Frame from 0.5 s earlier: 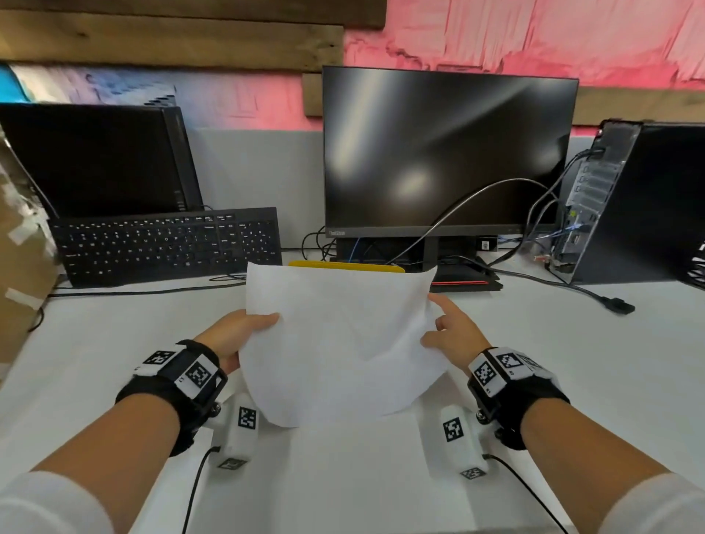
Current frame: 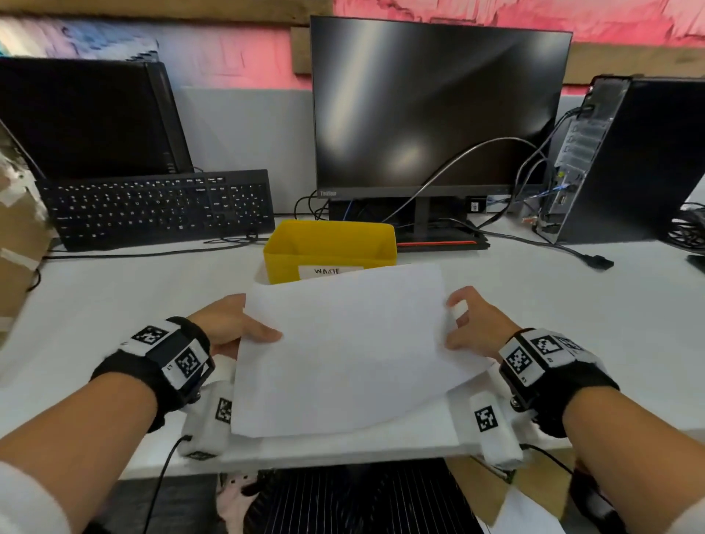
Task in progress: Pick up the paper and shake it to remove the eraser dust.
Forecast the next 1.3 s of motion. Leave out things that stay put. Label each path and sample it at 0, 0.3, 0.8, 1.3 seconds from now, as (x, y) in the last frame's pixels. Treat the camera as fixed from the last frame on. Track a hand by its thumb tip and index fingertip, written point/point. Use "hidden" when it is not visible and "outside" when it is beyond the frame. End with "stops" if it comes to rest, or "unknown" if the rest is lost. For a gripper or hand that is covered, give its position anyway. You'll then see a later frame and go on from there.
white sheet of paper: (350, 348) (371, 386) (379, 374) (352, 372)
left hand: (282, 342)/(279, 316) (304, 364)/(292, 311) (318, 404)/(329, 355) (303, 279)/(294, 238)
right hand: (447, 341)/(445, 309) (456, 375)/(453, 360) (495, 348)/(487, 334) (394, 263)/(389, 244)

